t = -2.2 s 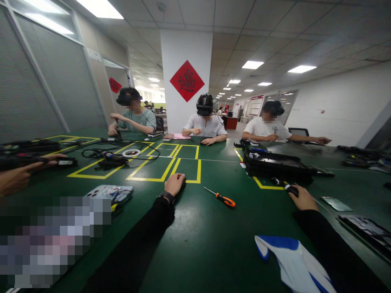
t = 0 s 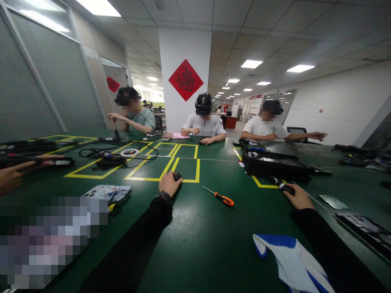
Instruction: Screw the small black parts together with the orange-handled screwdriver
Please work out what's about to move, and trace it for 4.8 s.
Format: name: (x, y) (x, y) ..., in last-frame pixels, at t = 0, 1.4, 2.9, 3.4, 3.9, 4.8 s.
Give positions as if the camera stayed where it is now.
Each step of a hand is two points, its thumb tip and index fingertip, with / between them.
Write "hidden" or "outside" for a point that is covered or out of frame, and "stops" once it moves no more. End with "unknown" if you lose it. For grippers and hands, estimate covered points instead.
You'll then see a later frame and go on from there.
small black cylindrical part: (288, 189) (274, 184) (206, 192) (204, 188) (200, 185) (197, 184)
left hand: (181, 178)/(174, 175) (182, 178)/(174, 176) (209, 185)/(212, 190) (206, 182)/(209, 186) (202, 180)/(204, 183) (200, 183)/(201, 176)
right hand: (286, 192)/(286, 185) (272, 187)/(272, 179) (204, 216)/(207, 214) unknown

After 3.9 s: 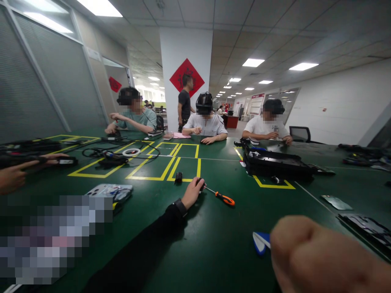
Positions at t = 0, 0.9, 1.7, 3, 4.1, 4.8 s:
orange-handled screwdriver: (222, 197) (218, 191) (220, 192) (217, 190) stops

